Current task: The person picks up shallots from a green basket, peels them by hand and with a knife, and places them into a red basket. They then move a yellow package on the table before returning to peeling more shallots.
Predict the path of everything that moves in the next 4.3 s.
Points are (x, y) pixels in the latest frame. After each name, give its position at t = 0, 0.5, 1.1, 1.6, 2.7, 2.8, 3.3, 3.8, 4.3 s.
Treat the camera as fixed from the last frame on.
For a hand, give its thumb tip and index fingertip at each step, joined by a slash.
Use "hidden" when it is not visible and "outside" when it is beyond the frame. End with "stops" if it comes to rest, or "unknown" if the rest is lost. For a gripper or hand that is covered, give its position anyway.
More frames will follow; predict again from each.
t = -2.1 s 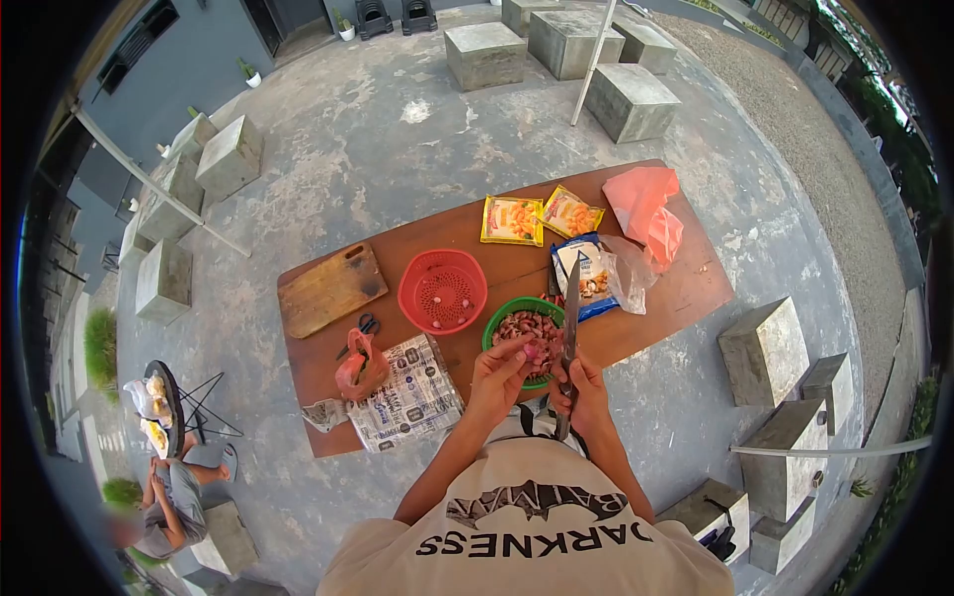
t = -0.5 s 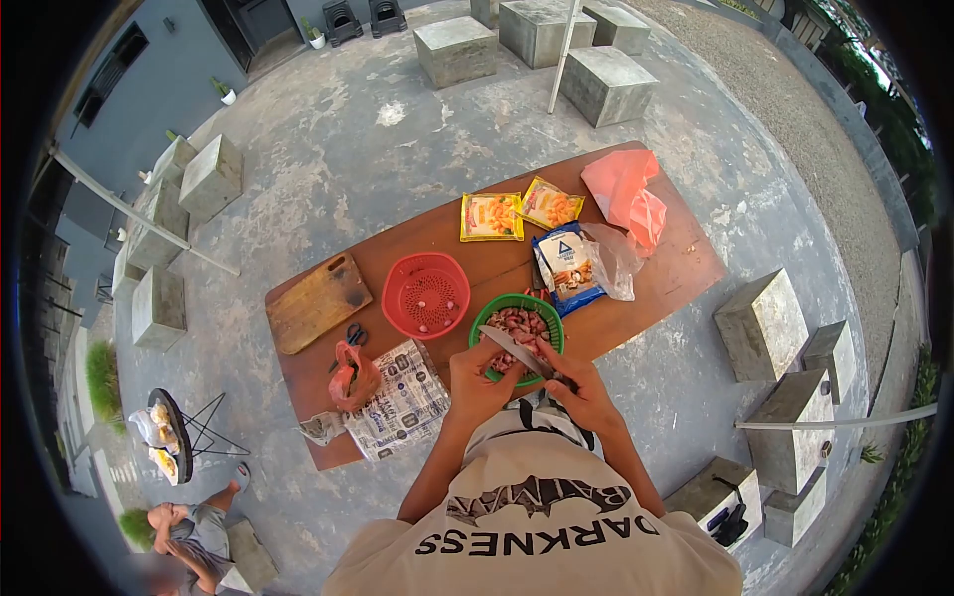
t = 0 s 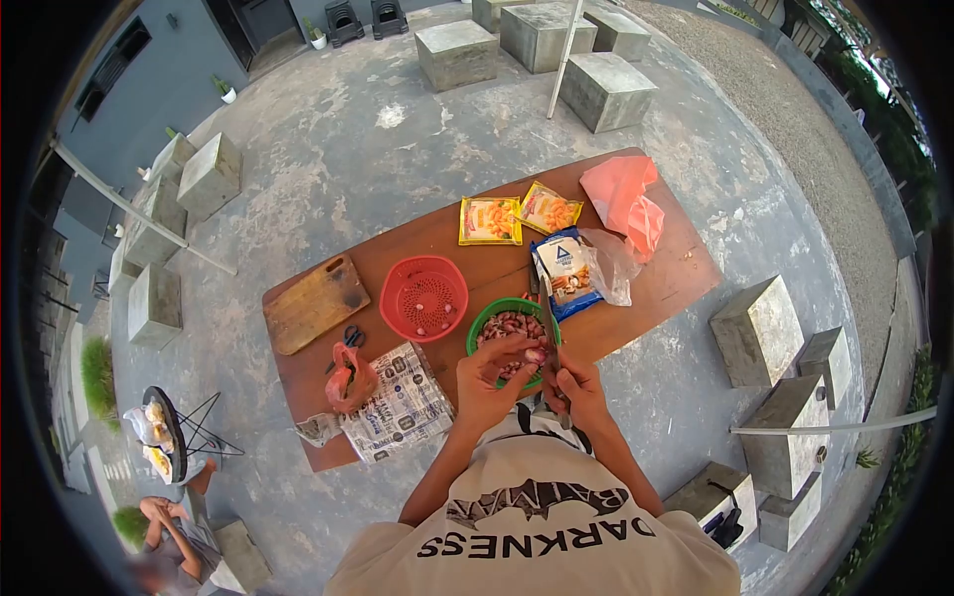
kitchen knife with black handle: (550, 328) (528, 357) (561, 330) (511, 366) (548, 337) (537, 348) (595, 378) (549, 329) (546, 354)
small purple shallot: (534, 355) (522, 360) (517, 359) (508, 370) (482, 354) (472, 363) (477, 364) (496, 358) (512, 347)
left hand: (532, 366)/(525, 340) (522, 367)/(516, 342) (522, 369)/(517, 344) (512, 367)/(510, 349) (473, 357)/(473, 343) (464, 358)/(465, 347) (467, 354)/(473, 349) (487, 341)/(499, 350) (502, 349)/(510, 329)
right hand: (554, 379)/(545, 344) (540, 385)/(540, 342) (566, 362)/(557, 327) (533, 391)/(539, 336) (558, 366)/(563, 353) (564, 371)/(561, 357) (609, 394)/(606, 388) (555, 355)/(555, 361) (556, 365)/(531, 338)

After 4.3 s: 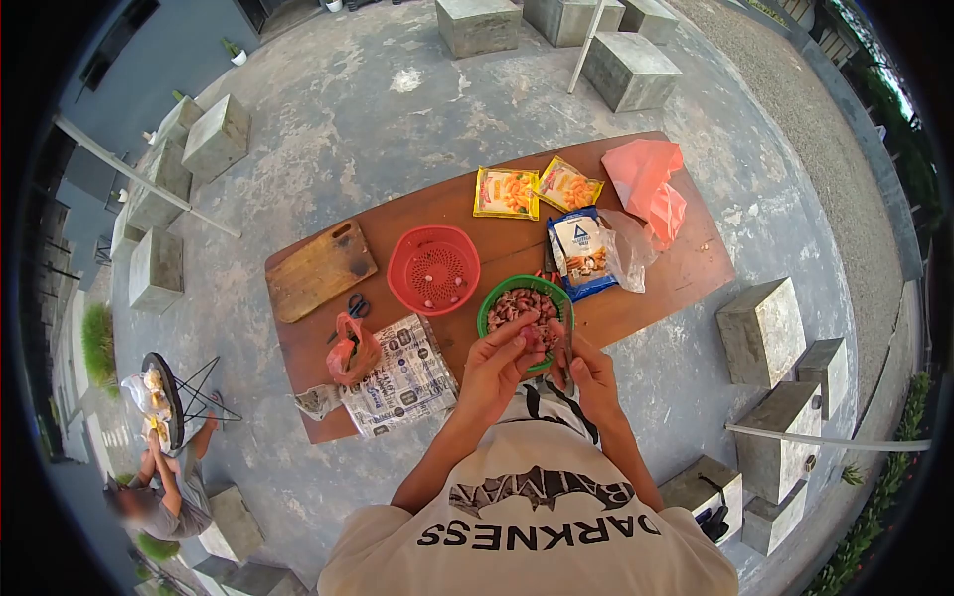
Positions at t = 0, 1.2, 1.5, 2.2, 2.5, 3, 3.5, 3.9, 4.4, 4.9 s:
kitchen knife with black handle: (568, 346) (532, 361) (534, 359) (560, 348) (558, 360) (566, 333) (539, 356) (534, 355) (553, 368) (549, 357)
small purple shallot: (532, 335) (528, 364) (530, 363) (549, 350) (547, 353) (549, 346) (537, 345) (535, 344) (548, 364) (545, 345)
left hand: (522, 336)/(531, 315) (526, 369)/(527, 354) (529, 366)/(528, 359) (546, 363)/(543, 340) (540, 362)/(542, 355) (545, 352)/(547, 331) (532, 350)/(532, 324) (535, 356)/(535, 334) (545, 376)/(543, 355) (540, 364)/(542, 334)
right hand: (578, 358)/(553, 327) (546, 389)/(538, 344) (545, 385)/(539, 342) (574, 371)/(557, 332) (566, 377)/(549, 339) (581, 362)/(558, 335) (554, 382)/(550, 333) (547, 381)/(544, 336) (559, 378)/(549, 344) (565, 387)/(563, 335)

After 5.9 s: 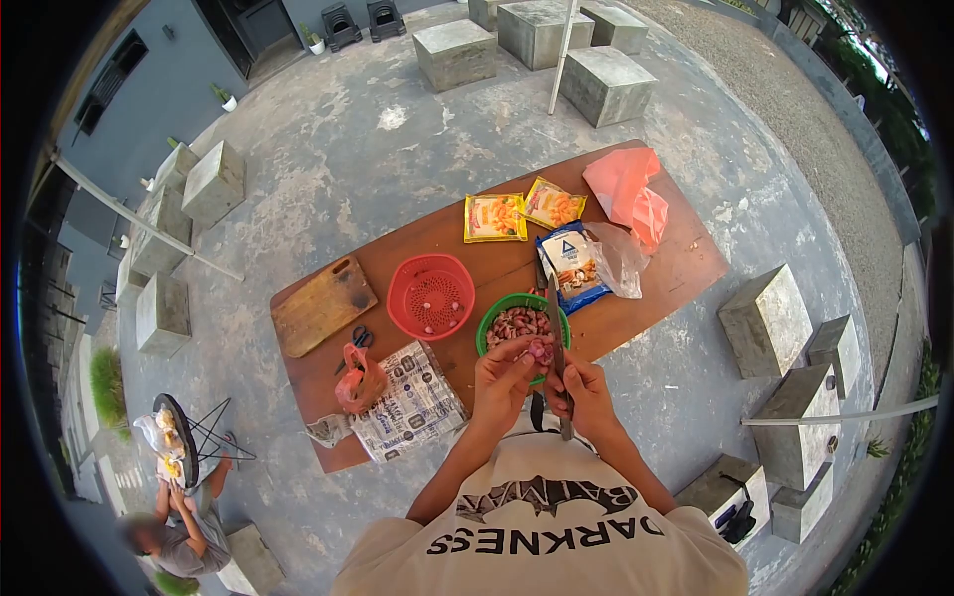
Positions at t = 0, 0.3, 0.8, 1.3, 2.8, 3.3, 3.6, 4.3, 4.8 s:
kitchen knife with black handle: (558, 343) (562, 340) (524, 360) (538, 346) (545, 350) (554, 357) (519, 362) (523, 349) (507, 364)
left hand: (528, 359)/(531, 335) (535, 364)/(533, 338) (525, 362)/(522, 342) (526, 361)/(526, 340) (517, 352)/(525, 333) (514, 354)/(517, 334) (520, 364)/(520, 348) (513, 353)/(517, 331) (515, 366)/(514, 345)
right hand: (566, 369)/(547, 342) (569, 366)/(551, 338) (541, 383)/(540, 338) (543, 375)/(540, 341) (558, 368)/(543, 339) (563, 367)/(557, 329) (539, 383)/(535, 340) (544, 374)/(545, 332) (533, 386)/(532, 337)

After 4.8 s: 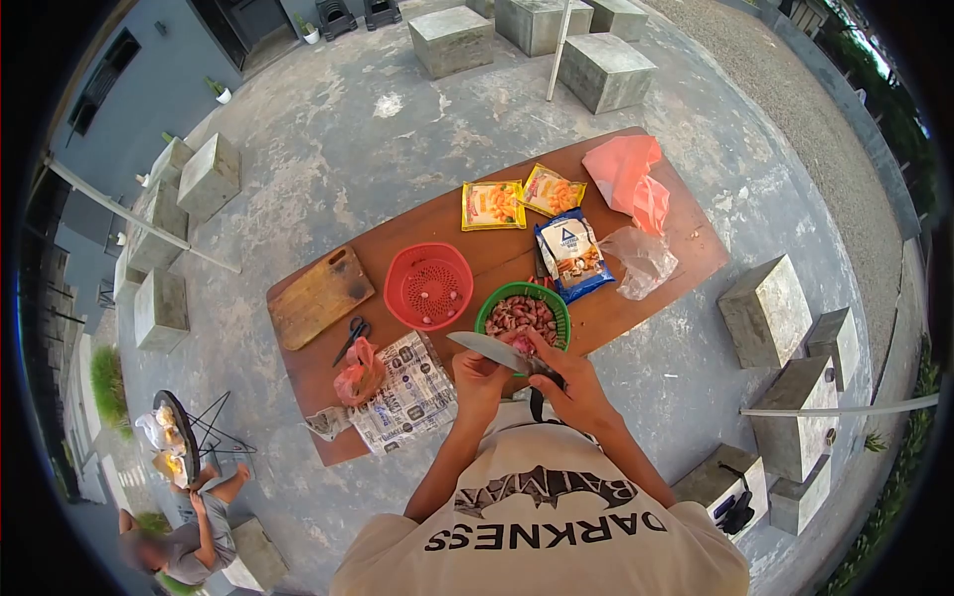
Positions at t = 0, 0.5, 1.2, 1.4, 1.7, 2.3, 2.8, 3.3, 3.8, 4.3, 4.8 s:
kitchen knife with black handle: (507, 358) (525, 341) (510, 355) (510, 354) (545, 335) (527, 352) (552, 335) (558, 326) (532, 341) (528, 333) (531, 330)
left hand: (515, 359)/(514, 338) (514, 358)/(517, 339) (509, 356)/(509, 335) (510, 354)/(511, 337) (520, 350)/(524, 333) (522, 349)/(526, 331) (524, 340)/(528, 323) (528, 348)/(534, 329) (521, 348)/(517, 326) stops
right hand: (534, 380)/(533, 330) (536, 370)/(535, 332) (534, 378)/(528, 334) (531, 377)/(526, 336) (550, 366)/(536, 336) (540, 376)/(537, 332) (561, 355)/(542, 331) (568, 351)/(544, 328) (549, 367)/(545, 327) (539, 368)/(537, 332) (546, 364)/(537, 328)

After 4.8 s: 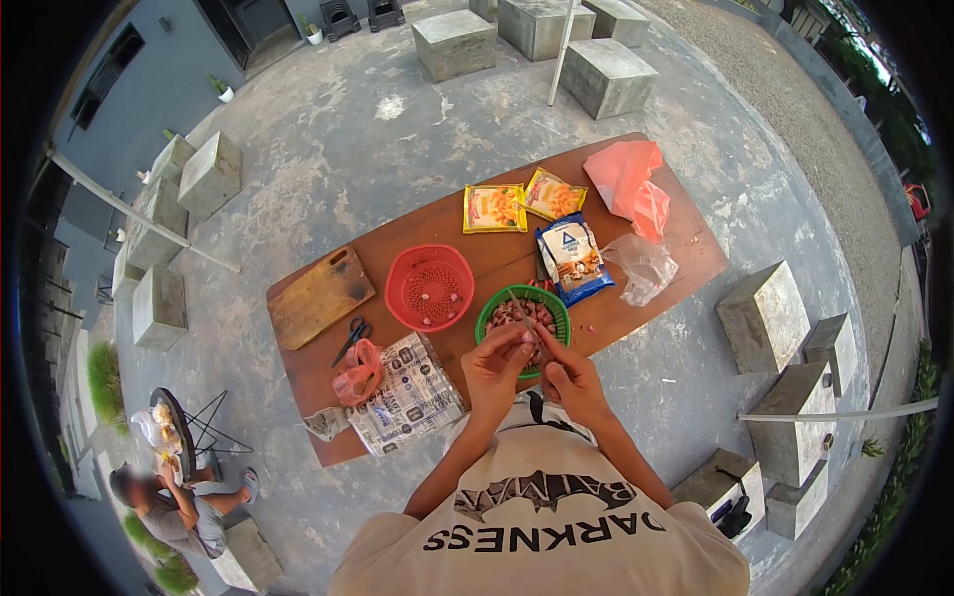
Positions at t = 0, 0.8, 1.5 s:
kitchen knife with black handle: (534, 331) (534, 338) (560, 325)
right hand: (548, 365)/(539, 329) (544, 367)/(540, 330) (564, 350)/(548, 326)

